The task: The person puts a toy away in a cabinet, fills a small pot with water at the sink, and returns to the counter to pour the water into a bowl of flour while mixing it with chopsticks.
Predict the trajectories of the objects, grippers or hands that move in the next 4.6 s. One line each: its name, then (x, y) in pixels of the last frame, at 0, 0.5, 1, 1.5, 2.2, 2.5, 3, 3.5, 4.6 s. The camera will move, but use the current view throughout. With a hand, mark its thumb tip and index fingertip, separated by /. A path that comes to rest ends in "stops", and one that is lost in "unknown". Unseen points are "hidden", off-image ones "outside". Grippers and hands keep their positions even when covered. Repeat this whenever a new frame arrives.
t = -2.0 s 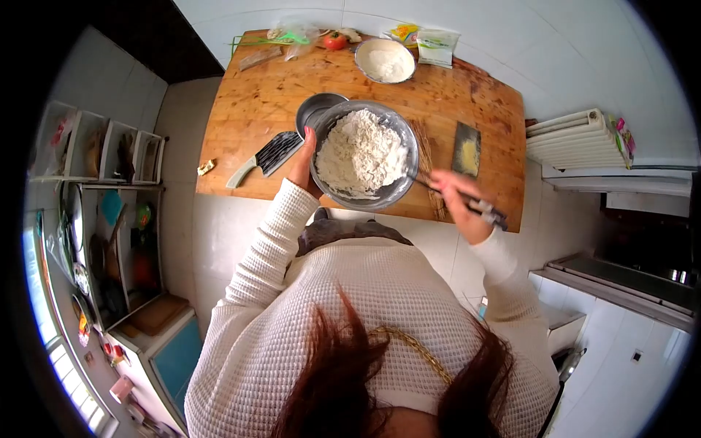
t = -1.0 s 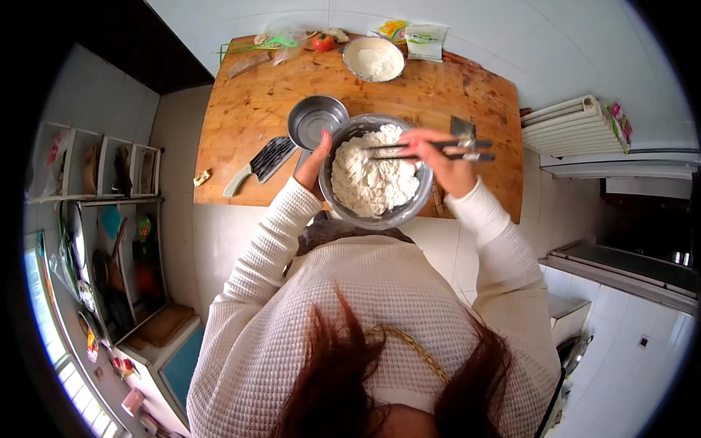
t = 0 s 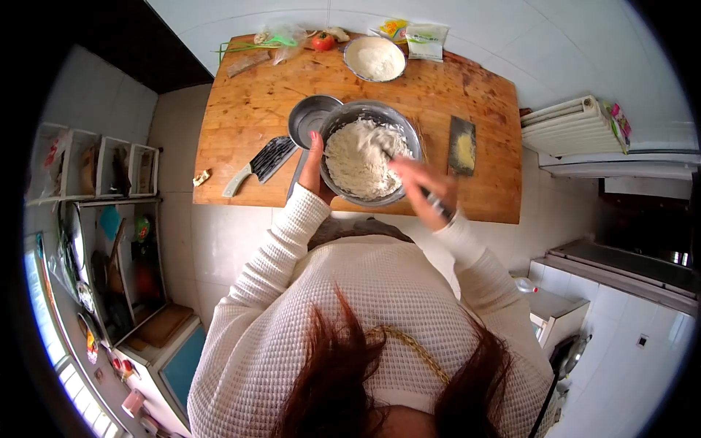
metal mixing bowl of crumbly dough: (366, 155) (371, 160) (376, 161) (372, 155) (370, 162) (368, 161) (380, 179) (380, 184) (371, 169)
pair of black chopsticks: (414, 181) (444, 168) (454, 169) (414, 227) (411, 224) (460, 202) (454, 152) (433, 164) (394, 244)
right hand: (403, 177)/(396, 169) (435, 159)/(430, 145) (445, 162)/(440, 150) (407, 231)/(397, 218) (403, 227)/(394, 219) (448, 191)/(440, 180) (454, 143)/(441, 135) (423, 158)/(410, 152) (386, 235)/(368, 236)

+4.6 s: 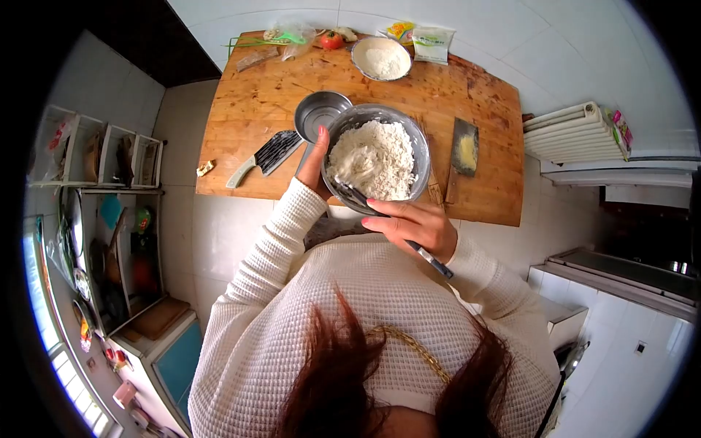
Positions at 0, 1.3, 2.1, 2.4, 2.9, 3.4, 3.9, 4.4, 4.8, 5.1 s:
metal mixing bowl of crumbly dough: (376, 159) (372, 151) (377, 169) (377, 167) (359, 146) (363, 154) (360, 153) (375, 167) (362, 155) (375, 161)
pair of black chopsticks: (396, 229) (410, 209) (453, 119) (445, 125) (430, 198) (457, 144) (444, 169) (423, 158) (427, 226) (456, 163)
left hand: (320, 126)/(352, 128) (313, 120)/(350, 121) (328, 127)/(356, 134) (324, 123)/(356, 132) (305, 122)/(339, 123) (305, 125)/(335, 126) (303, 130)/(334, 127) (327, 131)/(357, 137) (304, 130)/(339, 129) (317, 126)/(348, 127)
right hand: (389, 221)/(371, 219) (385, 191)/(377, 181) (431, 108)/(422, 107) (421, 115)/(412, 118) (409, 183)/(408, 175) (435, 131)/(425, 127) (418, 162)/(412, 160) (398, 152)/(390, 155) (398, 220)/(397, 212) (422, 154)/(416, 148)

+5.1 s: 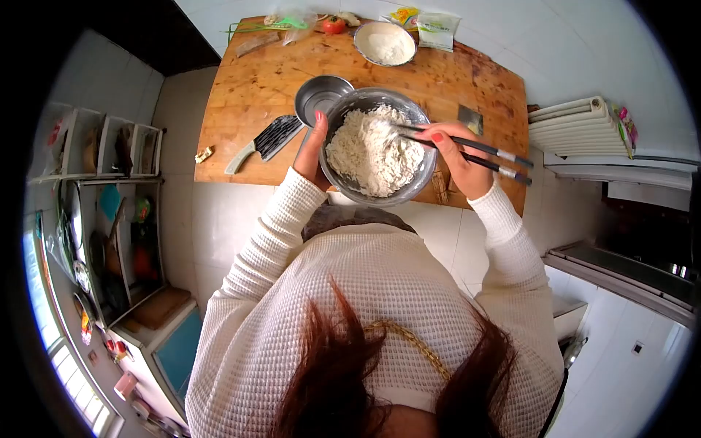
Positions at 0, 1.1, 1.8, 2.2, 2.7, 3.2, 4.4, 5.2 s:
metal mixing bowl of crumbly dough: (377, 147) (371, 142) (369, 143) (377, 154) (361, 142) (375, 152) (371, 151) (374, 157)
pair of black chopsticks: (462, 150) (458, 147) (471, 164) (421, 185) (447, 201) (474, 118) (467, 151) (428, 174)
left hand: (317, 110)/(350, 111) (313, 110)/(342, 112) (306, 117)/(340, 113) (319, 116)/(351, 119) (299, 116)/(335, 116) (314, 117)/(348, 119) (313, 115)/(343, 116) (322, 118)/(351, 124)
right hand: (427, 140)/(420, 134) (441, 133)/(428, 133) (458, 143)/(444, 149) (388, 183)/(382, 175) (416, 191)/(415, 179) (455, 104)/(445, 104) (442, 136)/(435, 132) (400, 168)/(398, 162)

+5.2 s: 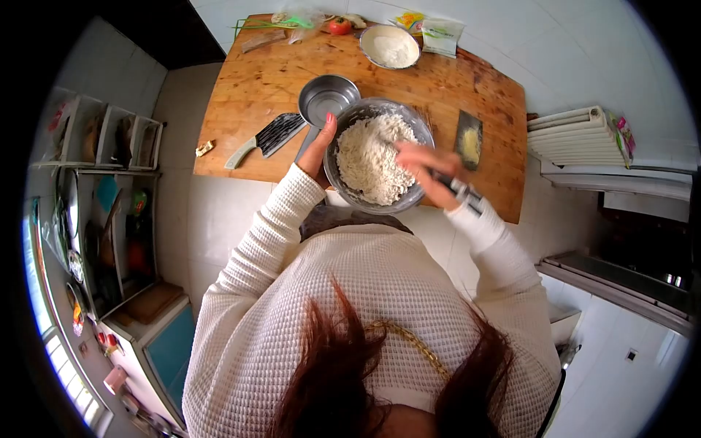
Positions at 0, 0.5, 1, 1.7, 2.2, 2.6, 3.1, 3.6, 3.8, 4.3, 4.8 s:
pair of black chopsticks: (430, 172) (461, 150) (461, 150) (460, 149) (450, 147) (427, 195) (428, 186) (450, 199) (433, 158) (411, 201) (411, 201)
right hand: (404, 165)/(402, 159) (433, 140)/(429, 131) (444, 138)/(432, 138) (431, 136)/(429, 129) (419, 140)/(414, 136) (397, 196)/(391, 188) (396, 186)/(391, 182) (413, 195)/(412, 188) (403, 153)/(400, 145) (380, 198)/(384, 183) (385, 193)/(387, 183)

